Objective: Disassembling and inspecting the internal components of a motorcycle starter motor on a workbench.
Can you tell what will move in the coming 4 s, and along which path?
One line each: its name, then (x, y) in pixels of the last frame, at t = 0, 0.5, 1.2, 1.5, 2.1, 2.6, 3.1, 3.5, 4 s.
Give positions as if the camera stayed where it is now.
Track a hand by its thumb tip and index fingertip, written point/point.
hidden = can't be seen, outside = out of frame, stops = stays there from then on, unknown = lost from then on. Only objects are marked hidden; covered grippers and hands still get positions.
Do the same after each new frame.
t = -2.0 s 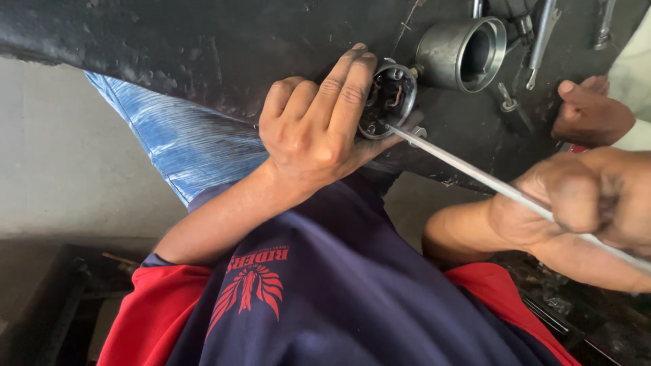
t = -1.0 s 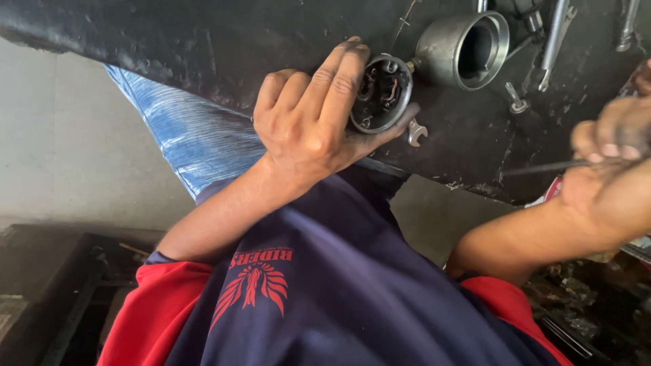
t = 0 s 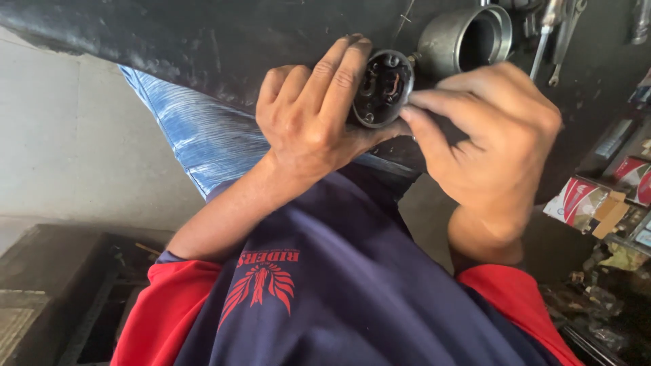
round starter motor end cap: (384, 89) (384, 90) (384, 88) (382, 87) (377, 90) (373, 94) (370, 92) (372, 86) (373, 84)
small silver screw: hidden (390, 99) (467, 111) (405, 103) hidden hidden hidden hidden hidden
left hand: (406, 117)/(359, 39) (390, 98)/(361, 40) (409, 119)/(359, 39) (408, 110)/(360, 38) (402, 106)/(360, 34) (404, 108)/(359, 37) (404, 106)/(356, 34) (399, 105)/(357, 32) (382, 90)/(354, 36)
right hand: (412, 113)/(427, 98) (393, 104)/(401, 101) (482, 107)/(488, 97) (415, 109)/(422, 98) (387, 74)/(384, 64) (382, 69)/(394, 66) (384, 78)/(391, 64) (383, 78)/(387, 65) (385, 80)/(391, 79)

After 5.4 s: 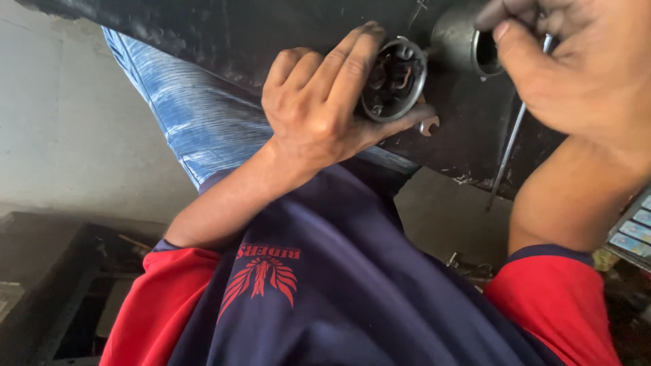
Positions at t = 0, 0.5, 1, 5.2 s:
long orange-handled screwdriver: (546, 46) (546, 46) (546, 46) outside
small silver screw: hidden hidden (406, 64) (393, 62)
left hand: (421, 103)/(368, 26) (425, 97)/(368, 30) (427, 96)/(378, 41) (420, 100)/(365, 34)

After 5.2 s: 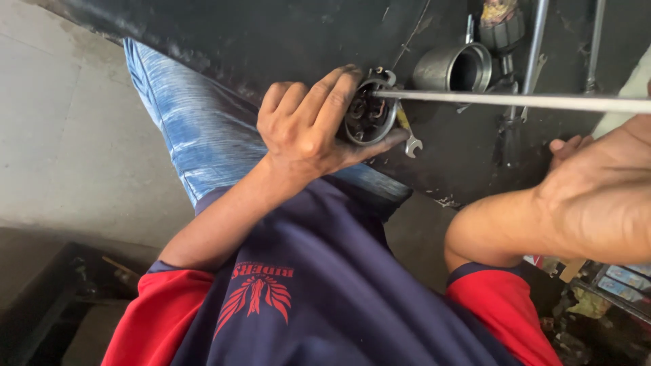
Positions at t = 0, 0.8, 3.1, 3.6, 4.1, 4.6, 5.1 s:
long orange-handled screwdriver: (580, 103) (610, 115) hidden (508, 60) (469, 24) stops
round starter motor end cap: (369, 113) (371, 106) (376, 98) (376, 98) (372, 96) (372, 99) (374, 103)
small silver screw: (372, 94) (375, 86) (386, 73) (388, 73) (385, 72) (385, 90) (416, 38)
left hand: (397, 126)/(349, 71) (402, 119)/(349, 63) (409, 114)/(352, 57) (411, 122)/(357, 54) (395, 115)/(358, 53) (390, 112)/(357, 55) (405, 129)/(350, 60)
right hand: outside/(638, 119) outside/(648, 136) unknown

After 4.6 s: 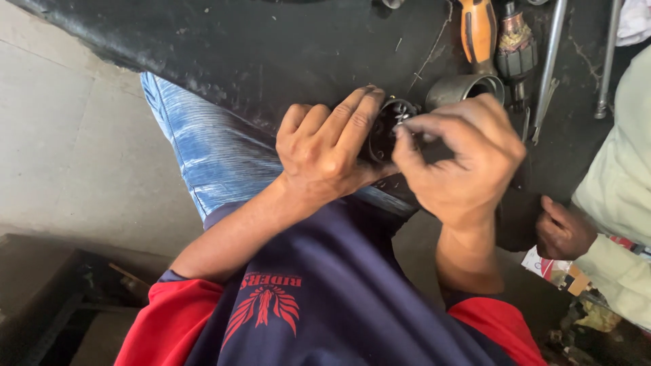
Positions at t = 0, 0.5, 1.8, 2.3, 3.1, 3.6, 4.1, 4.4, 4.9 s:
small silver screw: (400, 121) (430, 72) (400, 63) stops
carbon brush with copper lead: hidden (397, 130) (406, 74) stops
left hand: (404, 140)/(373, 88) (418, 156)/(367, 92) (414, 146)/(367, 89) (414, 145)/(365, 91) (413, 147)/(368, 89) (414, 149)/(368, 90) (406, 145)/(370, 91) stops
right hand: (401, 125)/(413, 121) (443, 89)/(452, 79) (401, 142)/(405, 133) (412, 127)/(424, 121) (405, 139)/(412, 126) (397, 134)/(406, 124) (377, 139)/(386, 123) (378, 132)/(388, 123) (381, 133)/(401, 120)

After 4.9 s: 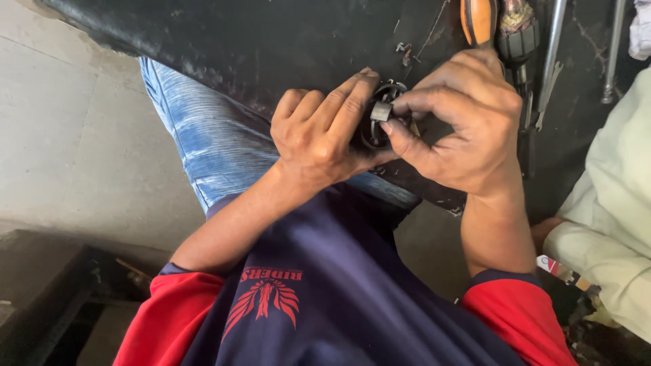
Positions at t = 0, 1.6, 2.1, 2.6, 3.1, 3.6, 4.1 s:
black brush holder ring: (381, 111) hidden (363, 34) stops
small coil spring: hidden hidden hidden hidden hidden (392, 109) (471, 100)
left hand: (406, 130)/(367, 73) (416, 136)/(358, 75) (416, 136)/(359, 73) (405, 131)/(361, 71) (400, 126)/(359, 70) (405, 132)/(359, 72) (416, 140)/(360, 75)

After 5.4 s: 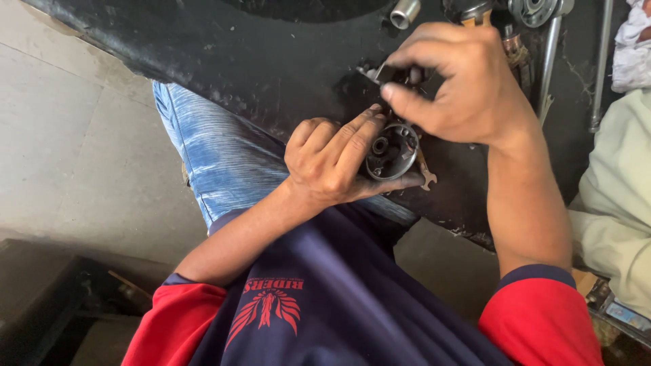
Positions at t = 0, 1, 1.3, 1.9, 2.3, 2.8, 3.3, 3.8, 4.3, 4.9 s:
black brush holder ring: (378, 74) (375, 45) (367, 48) (367, 48) (367, 48) (367, 48) (358, 44) (361, 44) (358, 56) (354, 61)
right hand: (391, 90)/(399, 72) (407, 43)/(409, 34) (414, 51)/(410, 39) (407, 57)/(401, 45) (415, 58)/(400, 48) (408, 59)/(402, 50) (370, 64)/(375, 50) (370, 70)/(383, 50) (377, 43)/(378, 28) (376, 59)/(365, 48)

